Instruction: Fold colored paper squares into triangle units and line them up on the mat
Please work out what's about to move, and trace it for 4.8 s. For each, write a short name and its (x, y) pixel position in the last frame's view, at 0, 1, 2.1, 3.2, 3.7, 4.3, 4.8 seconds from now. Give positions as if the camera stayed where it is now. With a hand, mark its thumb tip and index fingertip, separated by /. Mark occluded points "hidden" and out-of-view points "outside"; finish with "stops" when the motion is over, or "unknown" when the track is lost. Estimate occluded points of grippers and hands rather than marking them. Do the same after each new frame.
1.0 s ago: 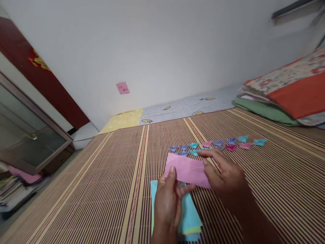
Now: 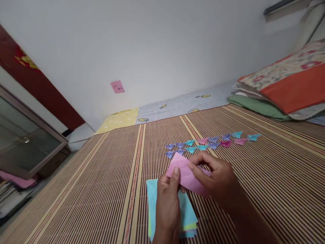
pink paper square: (186, 174) (188, 184) (164, 165) (165, 158) (161, 158) (177, 162) (170, 159)
left hand: (178, 167)/(183, 181) (178, 169)/(177, 194) (163, 164)/(164, 169) (166, 165)/(168, 164) (165, 165)/(161, 162) (174, 167)/(175, 176) (170, 165)/(176, 167)
right hand: (191, 163)/(192, 169) (189, 165)/(190, 174) (192, 167)/(177, 159) (179, 164)/(181, 171) (184, 160)/(187, 164) (184, 163)/(189, 170) (185, 163)/(186, 147)

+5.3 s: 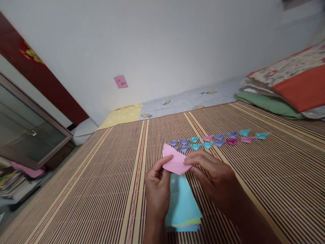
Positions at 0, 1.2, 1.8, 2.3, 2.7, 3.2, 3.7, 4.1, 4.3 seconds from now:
pink paper square: (176, 161) (179, 160) (179, 167) (182, 172) (184, 171) (187, 170) (181, 164) (183, 171) (181, 173)
left hand: (172, 165)/(172, 157) (177, 163)/(169, 157) (177, 166)/(174, 162) (180, 167)/(178, 165) (179, 165)/(178, 164) (179, 166)/(178, 173) (189, 168)/(178, 155) (181, 169)/(182, 160) (180, 168)/(180, 159)
right hand: (192, 164)/(184, 168) (184, 158)/(184, 153) (184, 161)/(185, 165) (184, 163)/(186, 169) (182, 168)/(184, 170) (181, 168)/(180, 159) (187, 161)/(184, 163) (184, 162)/(177, 155) (186, 162)/(175, 157)

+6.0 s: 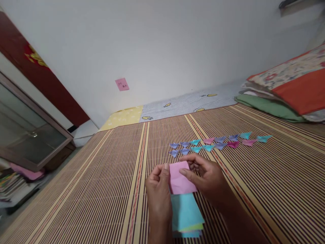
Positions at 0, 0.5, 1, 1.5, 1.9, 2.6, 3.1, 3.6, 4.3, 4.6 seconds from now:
pink paper square: (181, 178) (173, 173) (176, 168) (183, 170) (184, 172) (177, 170) (177, 170) (173, 168) (173, 169) (177, 168)
left hand: (170, 163)/(172, 171) (166, 163)/(166, 173) (173, 164)/(174, 167) (181, 172)/(178, 175) (178, 167)/(180, 172) (174, 163)/(176, 162) (173, 163)/(172, 160) (168, 163)/(168, 152) (166, 165)/(169, 154) (172, 164)/(171, 161)
right hand: (180, 169)/(180, 162) (177, 179)/(183, 180) (179, 169)/(187, 175) (183, 171)/(191, 177) (184, 171)/(189, 179) (182, 170)/(183, 160) (182, 168)/(183, 165) (179, 174)/(178, 165) (181, 171)/(179, 169) (186, 163)/(182, 162)

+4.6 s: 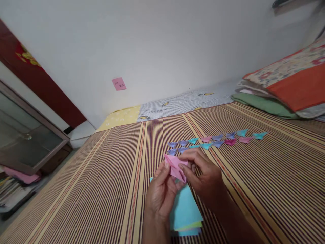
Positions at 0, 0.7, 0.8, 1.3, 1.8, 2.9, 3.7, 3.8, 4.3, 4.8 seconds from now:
pink paper square: (176, 167) (176, 164) (176, 164) (176, 166) (176, 166) (177, 165) (171, 161) (171, 158) (175, 166) (178, 169)
left hand: (170, 163)/(170, 160) (174, 163)/(174, 158) (175, 163)/(176, 160) (178, 165)/(176, 162) (177, 164)/(175, 164) (172, 164)/(173, 165) (168, 163)/(164, 162) (168, 162)/(164, 160) (167, 162)/(162, 151) (171, 169)/(173, 160)
right hand: (184, 162)/(180, 161) (183, 163)/(183, 164) (184, 161)/(185, 165) (183, 161)/(186, 164) (186, 160)/(188, 164) (183, 160)/(189, 168) (177, 167)/(182, 173) (176, 165)/(181, 173) (182, 157)/(182, 155) (186, 160)/(182, 160)

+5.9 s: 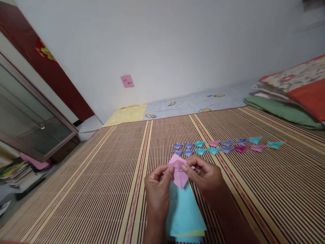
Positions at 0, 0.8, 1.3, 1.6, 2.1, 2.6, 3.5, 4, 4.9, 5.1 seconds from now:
pink paper square: (179, 171) (179, 174) (179, 176) (173, 176) (175, 176) (176, 177) (175, 176) (178, 179) (182, 170) (180, 172)
left hand: (175, 165)/(175, 170) (176, 166)/(172, 170) (180, 167)/(176, 167) (173, 166)/(170, 170) (173, 165)/(171, 170) (176, 167)/(172, 172) (175, 166)/(172, 172) (179, 168)/(176, 173) (181, 170)/(179, 170) (181, 171)/(179, 170)
right hand: (183, 165)/(187, 171) (182, 164)/(187, 175) (183, 165)/(187, 175) (180, 174)/(180, 174) (181, 168)/(185, 174) (180, 172)/(181, 165) (181, 172)/(184, 182) (178, 176)/(181, 183) (182, 170)/(181, 173) (182, 170)/(181, 175)

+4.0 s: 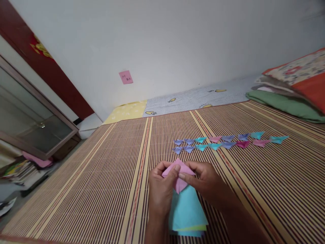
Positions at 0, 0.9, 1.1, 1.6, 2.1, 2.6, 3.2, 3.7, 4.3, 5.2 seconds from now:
pink paper square: (179, 176) (183, 167) (181, 168) (180, 170) (188, 176) (189, 168) (182, 160) (184, 165) (179, 167) (180, 162)
left hand: (180, 164)/(177, 170) (182, 167)/(180, 167) (182, 167)/(180, 166) (184, 168)/(181, 169) (184, 168)/(188, 173) (190, 171)/(187, 168) (176, 161)/(174, 162) (181, 168)/(182, 164) (181, 172)/(176, 159) (176, 162)/(175, 162)
right hand: (178, 172)/(182, 179) (183, 167)/(182, 169) (183, 167)/(181, 171) (183, 165)/(186, 172) (189, 159)/(190, 168) (192, 156)/(193, 158) (184, 163)/(185, 164) (186, 163)/(185, 165) (188, 170)/(181, 169) (185, 163)/(188, 170)

